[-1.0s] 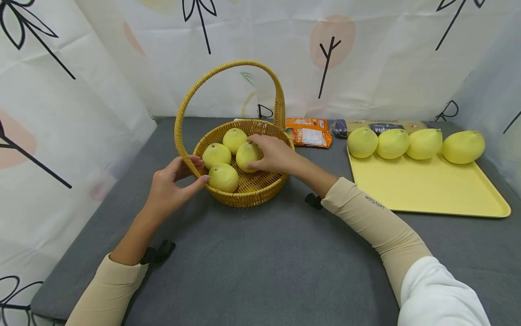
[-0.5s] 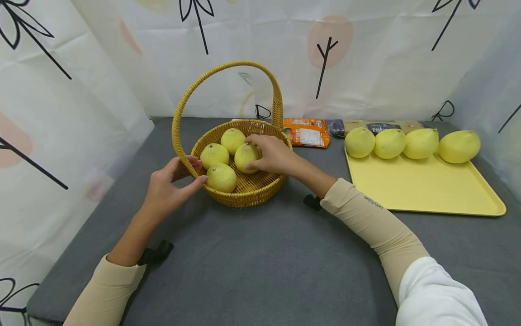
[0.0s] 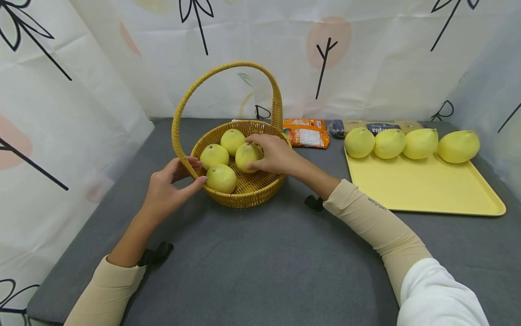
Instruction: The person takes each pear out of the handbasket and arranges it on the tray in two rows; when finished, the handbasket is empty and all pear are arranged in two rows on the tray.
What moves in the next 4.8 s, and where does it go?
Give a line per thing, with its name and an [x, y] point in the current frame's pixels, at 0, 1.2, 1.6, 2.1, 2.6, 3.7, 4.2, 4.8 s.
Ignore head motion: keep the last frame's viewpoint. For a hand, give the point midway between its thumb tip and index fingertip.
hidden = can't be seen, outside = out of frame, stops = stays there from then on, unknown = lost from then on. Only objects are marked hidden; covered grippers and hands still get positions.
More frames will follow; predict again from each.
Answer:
yellow pear: hidden [268, 150] [284, 145] [311, 148] [342, 149] [368, 161] stops

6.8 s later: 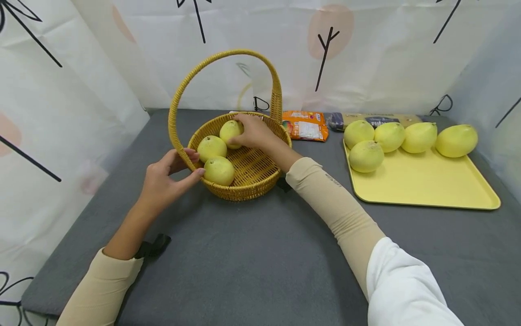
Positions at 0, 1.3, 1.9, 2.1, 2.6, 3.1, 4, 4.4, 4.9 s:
yellow pear: [232, 134] [243, 134] [243, 144] [246, 147] [257, 148] [280, 150] [342, 155] [387, 143] [412, 142]
right hand: [228, 129] [239, 129] [240, 141] [243, 143] [254, 146] [279, 148] [341, 151] [389, 139] [414, 135]

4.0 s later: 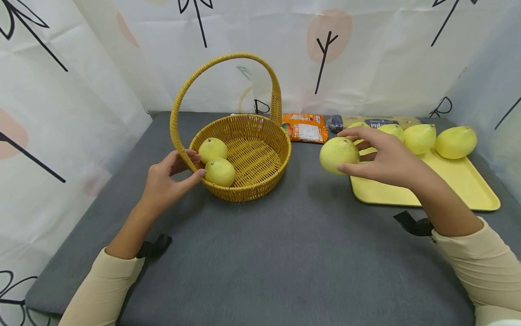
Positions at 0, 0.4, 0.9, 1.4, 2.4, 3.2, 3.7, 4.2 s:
yellow pear: [339, 156] [384, 143] [410, 143] [403, 155] [397, 160] stops
right hand: [339, 152] [387, 139] [411, 136] [406, 147] [399, 154] [347, 128] [256, 150] [217, 170]

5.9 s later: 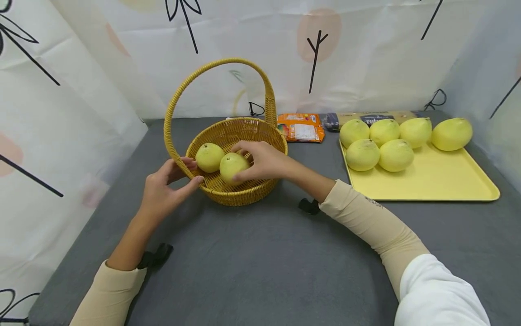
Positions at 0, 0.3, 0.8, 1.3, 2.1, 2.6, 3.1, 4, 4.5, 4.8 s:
yellow pear: [234, 168] [241, 166] [257, 154] [273, 148] [311, 143] [354, 139] [395, 130] [431, 142] [430, 157] [431, 159]
right hand: [230, 167] [238, 163] [255, 152] [270, 145] [312, 139] [357, 133] [400, 122] [446, 130] [440, 147] [441, 152]

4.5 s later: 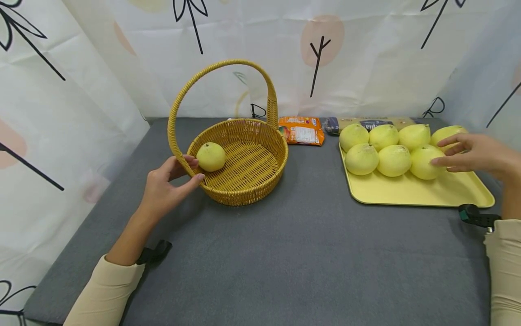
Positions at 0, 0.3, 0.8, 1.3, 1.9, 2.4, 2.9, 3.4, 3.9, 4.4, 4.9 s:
yellow pear: [211, 157] [211, 157] [211, 157] [211, 157] [211, 157] [211, 157] [210, 157] [210, 157] [212, 160] [219, 161] [231, 158]
right hand: [438, 154] [438, 158] [438, 154] [410, 135] [304, 141] [241, 146] [210, 151] [205, 152] [206, 154] [214, 155] [228, 154]

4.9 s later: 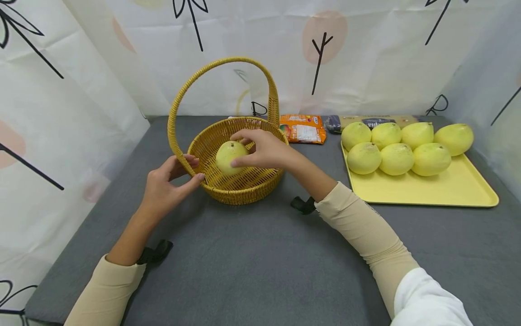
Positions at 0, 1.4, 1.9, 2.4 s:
yellow pear: [232, 158] [290, 151] [319, 144] hidden
right hand: [228, 153] [290, 147] [322, 139] unknown

